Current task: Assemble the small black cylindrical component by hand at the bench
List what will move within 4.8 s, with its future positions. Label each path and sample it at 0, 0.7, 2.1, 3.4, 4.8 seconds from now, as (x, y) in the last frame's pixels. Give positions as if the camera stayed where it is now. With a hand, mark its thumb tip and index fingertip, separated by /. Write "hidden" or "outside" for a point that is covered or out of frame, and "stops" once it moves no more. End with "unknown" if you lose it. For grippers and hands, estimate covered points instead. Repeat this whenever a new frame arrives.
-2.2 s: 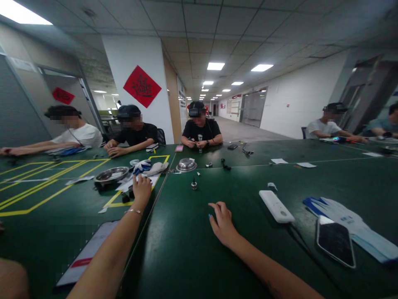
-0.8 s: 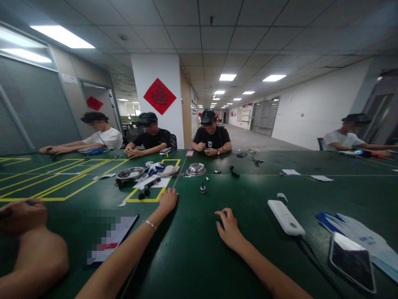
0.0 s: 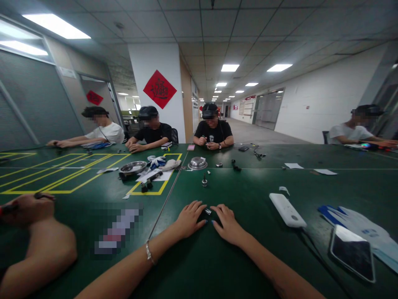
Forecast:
left hand: (205, 221)/(207, 207) (203, 218)/(207, 214) (206, 219)/(208, 209) (208, 221)/(212, 215) (207, 221)/(212, 214)
right hand: (215, 222)/(210, 208) (213, 226)/(210, 215) (217, 213)/(212, 207) (213, 222)/(209, 220) (213, 222)/(209, 219)

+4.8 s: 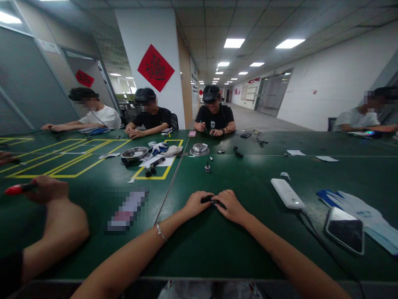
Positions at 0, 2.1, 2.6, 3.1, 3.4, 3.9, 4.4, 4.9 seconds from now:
left hand: (211, 203)/(215, 197) (214, 205)/(217, 202) (214, 204)/(216, 202) (214, 206)/(216, 203) (212, 199)/(213, 197) (208, 196)/(210, 194) (209, 198)/(211, 192) (208, 199)/(208, 187)

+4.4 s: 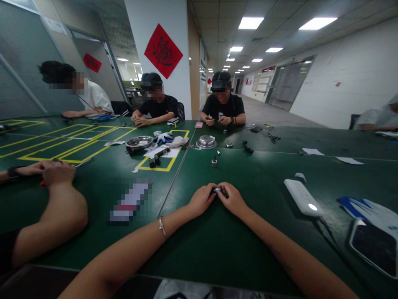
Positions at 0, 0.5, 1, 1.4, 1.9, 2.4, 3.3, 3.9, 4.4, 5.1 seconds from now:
small black cylindrical component: (216, 190) (212, 192) (213, 195) (213, 196) stops

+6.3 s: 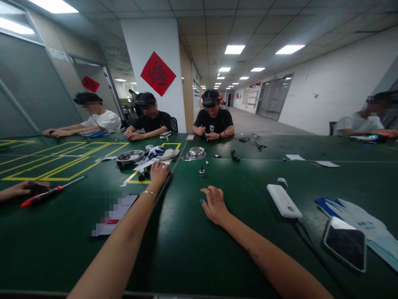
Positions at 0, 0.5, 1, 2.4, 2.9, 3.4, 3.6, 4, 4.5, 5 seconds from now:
small black cylindrical component: (141, 177) hidden hidden (190, 195) (195, 203) (196, 207) stops
left hand: (168, 170)/(169, 168) (147, 168)/(138, 163) (145, 176)/(144, 175) (191, 200)/(192, 188) (199, 209)/(199, 201) (202, 214)/(203, 206) (202, 212)/(203, 202) (200, 212)/(200, 190) stops
right hand: (203, 201)/(202, 191) (203, 201)/(201, 190) (203, 201)/(201, 191) (206, 202)/(206, 192) (205, 199)/(203, 196) (202, 207)/(199, 205) (203, 206)/(200, 206) (202, 208)/(198, 206) (202, 207)/(198, 204) (199, 207)/(200, 198)

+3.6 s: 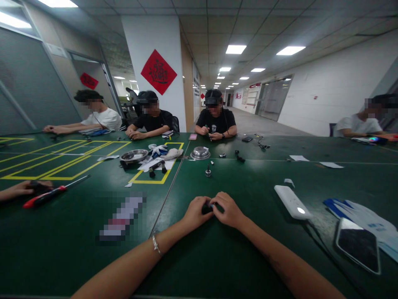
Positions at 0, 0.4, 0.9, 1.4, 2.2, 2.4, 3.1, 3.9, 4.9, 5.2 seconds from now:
small black cylindrical component: (208, 207) (207, 208) (207, 207) (208, 207) (207, 203) (178, 188) hidden hidden (144, 176) (144, 176)
left hand: (211, 213)/(212, 202) (210, 213)/(209, 190) (211, 213)/(210, 192) (210, 213)/(211, 192) (207, 205)/(210, 200) (177, 187)/(176, 185) (151, 175)/(142, 171) unknown
right hand: (214, 207)/(210, 206) (212, 209)/(207, 207) (212, 207)/(208, 205) (209, 208)/(209, 199) (222, 194)/(219, 187) (220, 195)/(216, 189) (218, 195)/(215, 189) (214, 200)/(212, 192) stops

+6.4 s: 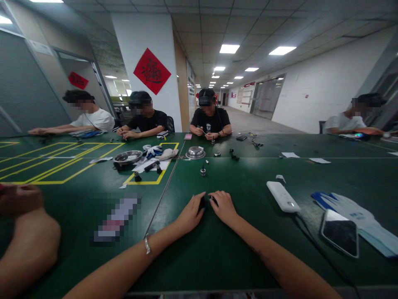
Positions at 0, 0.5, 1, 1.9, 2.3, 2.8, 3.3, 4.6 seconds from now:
small black cylindrical component: (159, 169) (159, 169) (159, 169) (159, 169) (159, 169) (159, 169) (159, 169) (171, 169)
small black cylindrical component: (203, 203) (201, 205) (200, 204) (200, 204) (203, 203) (203, 201) (155, 171) (149, 173)
left hand: (201, 209)/(206, 194) (202, 208)/(199, 186) (204, 209)/(202, 188) (204, 210)/(204, 191) (203, 211)/(205, 192) (203, 203)/(209, 199) (158, 174)/(158, 170) (172, 169)/(171, 170)
right hand: (212, 200)/(208, 196) (209, 201)/(208, 200) (208, 205)/(201, 197) (207, 206)/(199, 200) (204, 207)/(202, 197) (217, 195)/(214, 185) (215, 195)/(211, 187) (219, 192)/(217, 183)

